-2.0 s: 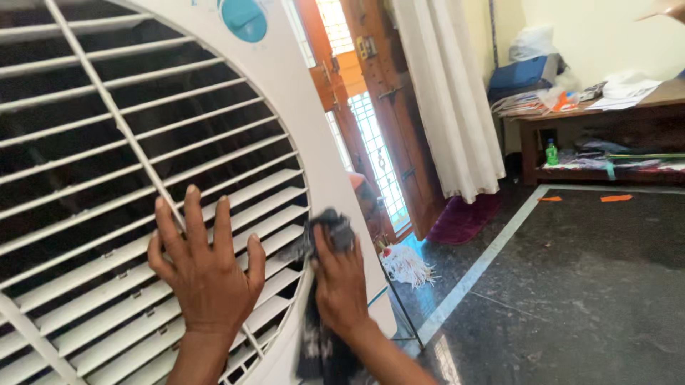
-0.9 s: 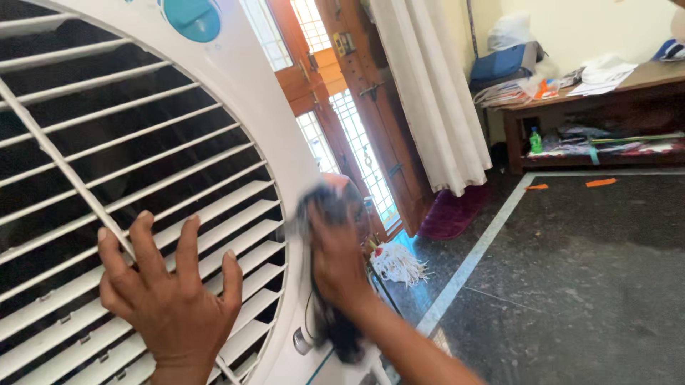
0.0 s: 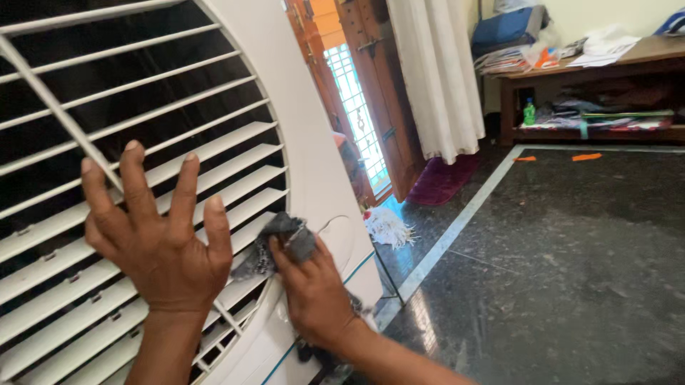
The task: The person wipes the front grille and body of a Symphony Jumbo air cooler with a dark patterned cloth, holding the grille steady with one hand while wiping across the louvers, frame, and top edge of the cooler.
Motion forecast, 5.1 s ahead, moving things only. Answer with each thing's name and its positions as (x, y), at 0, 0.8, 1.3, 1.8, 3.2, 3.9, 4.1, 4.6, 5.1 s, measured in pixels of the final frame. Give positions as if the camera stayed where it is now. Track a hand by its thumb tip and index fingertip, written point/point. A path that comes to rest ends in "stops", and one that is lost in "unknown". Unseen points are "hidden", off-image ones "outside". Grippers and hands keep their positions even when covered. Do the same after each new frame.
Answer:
dark patterned cloth: (294, 267) (305, 280) (246, 377) outside outside outside outside outside outside
left hand: (207, 208)/(186, 176) (220, 187)/(197, 152) (223, 209)/(193, 160) (214, 256)/(180, 188) outside outside outside outside outside
right hand: (289, 269)/(278, 233) (298, 247)/(301, 205) (249, 363)/(230, 326) outside outside outside outside unknown

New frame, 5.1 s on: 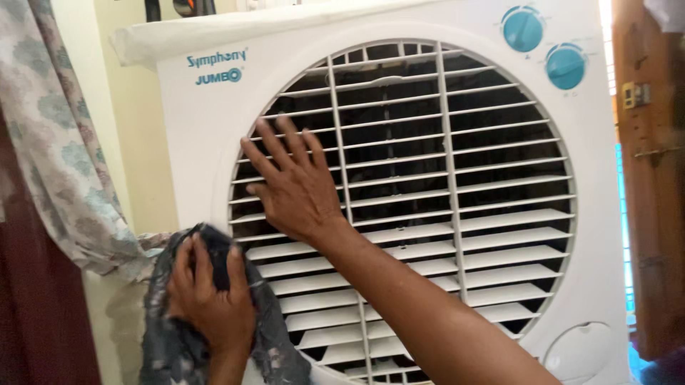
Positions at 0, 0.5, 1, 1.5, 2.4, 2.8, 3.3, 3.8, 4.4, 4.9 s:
dark patterned cloth: (214, 310) (180, 225) (191, 223) (191, 201) (245, 151) (243, 167) (215, 163) (217, 134) (208, 167) (208, 174)
left hand: (233, 252)/(197, 237) (219, 167)/(207, 139) (216, 171)/(208, 140) (187, 140)/(173, 113) (267, 108)/(264, 81) (248, 113)/(239, 83) (221, 98)/(216, 73) (257, 87)/(260, 58) (212, 96)/(206, 72) (226, 110)/(224, 87)
right hand: (251, 188)/(250, 142) (274, 162)/(284, 114) (288, 156)/(290, 111) (294, 163)/(301, 114) stops

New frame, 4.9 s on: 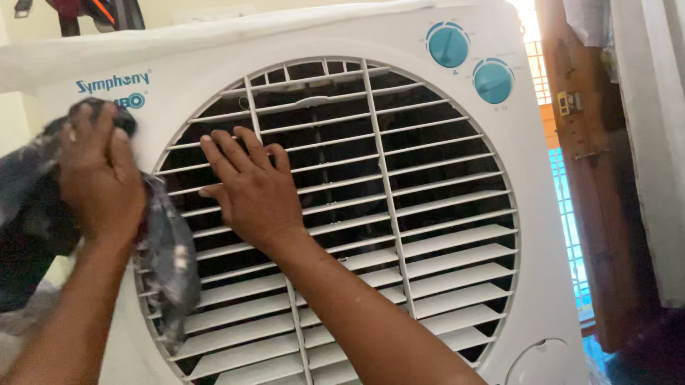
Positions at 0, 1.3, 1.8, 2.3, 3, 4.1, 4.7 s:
dark patterned cloth: (96, 209) (80, 247) (86, 316) (100, 357) outside (104, 384) (100, 373)
left hand: (116, 133)/(112, 107) (121, 176)/(116, 142) (109, 264)/(96, 230) (138, 293)/(129, 257) (148, 343)/(133, 309) (149, 307)/(132, 273) (148, 297)/(136, 263)
right hand: (205, 189)/(206, 138) (201, 188)/(204, 137) (200, 188)/(203, 138) (202, 187)/(205, 139) (209, 186)/(210, 140) (180, 263)/(182, 204) (184, 265)/(183, 205)

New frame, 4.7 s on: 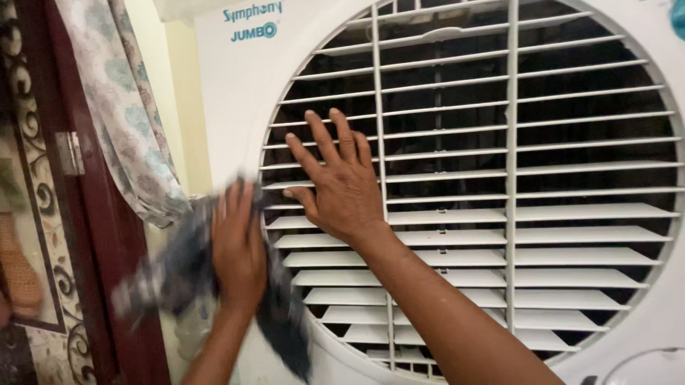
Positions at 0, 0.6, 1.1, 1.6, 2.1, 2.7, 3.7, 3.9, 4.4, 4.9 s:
dark patterned cloth: (219, 267) (218, 279) (237, 229) (223, 262) (259, 356) (269, 342) (250, 143) (248, 128) (310, 111) (523, 33)
left hand: (255, 216)/(248, 184) (247, 226)/(233, 195) (228, 166)/(211, 134) (238, 201)/(229, 170) (291, 313)/(283, 281) (275, 292)/(264, 264) (285, 71)/(285, 37) (301, 67)/(300, 33) (321, 30)/(346, 50) (392, 90)/(360, 23)
right hand: (286, 193)/(291, 136) (286, 191)/(291, 138) (286, 191)/(290, 138) (286, 188)/(290, 136) (287, 187)/(291, 136) (286, 208)/(289, 154) (300, 213)/(298, 175) (311, 191)/(313, 160) (312, 154)/(361, 75) (552, 22)/outside

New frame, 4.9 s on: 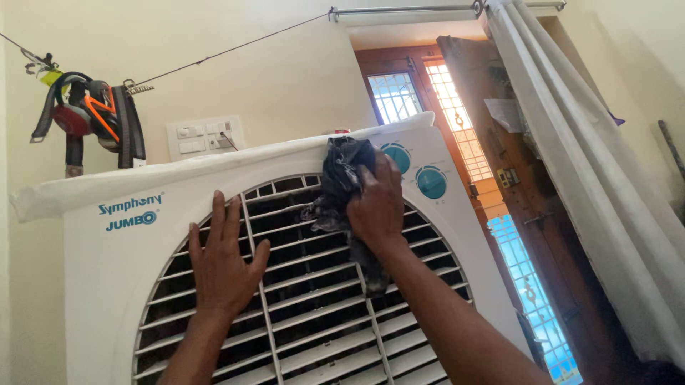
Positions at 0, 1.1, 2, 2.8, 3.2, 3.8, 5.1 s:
dark patterned cloth: (348, 198) (238, 192) (327, 185) (287, 181) (322, 199) (293, 196) (222, 210)
left hand: (268, 243)/(234, 199) (260, 239)/(238, 203) (256, 241)/(234, 197) (260, 239)/(237, 201) (261, 238)/(236, 202) (260, 238)/(231, 208) (260, 239)/(204, 211)
right hand: (362, 191)/(361, 165) (242, 183)/(226, 181) (319, 174)/(310, 159) (292, 176)/(271, 168) (292, 192)/(287, 168) (291, 181)/(283, 163) (211, 212)/(217, 199)

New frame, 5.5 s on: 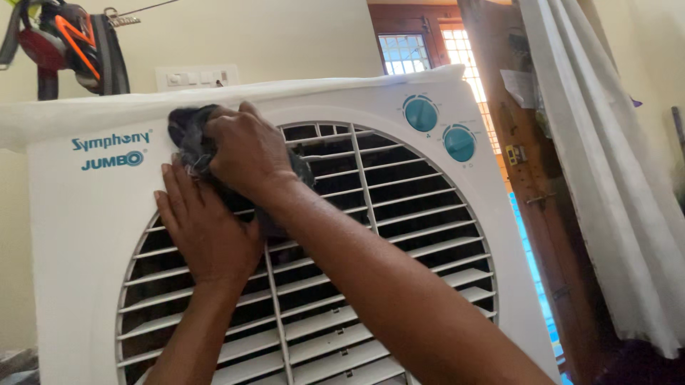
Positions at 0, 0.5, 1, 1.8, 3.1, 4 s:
dark patterned cloth: (219, 160) (282, 146) (346, 147) (433, 196) (509, 283) (468, 205)
left hand: (259, 208)/(195, 168) (262, 199)/(221, 154) (315, 176)/(300, 134) (337, 188)/(330, 153) (442, 213)/(429, 168) (447, 236)/(443, 186)
right hand: (225, 151)/(218, 144) (278, 125)/(263, 118) (349, 121)/(358, 114) (455, 179)/(442, 166) (518, 255)/(501, 237) (479, 191)/(473, 179)

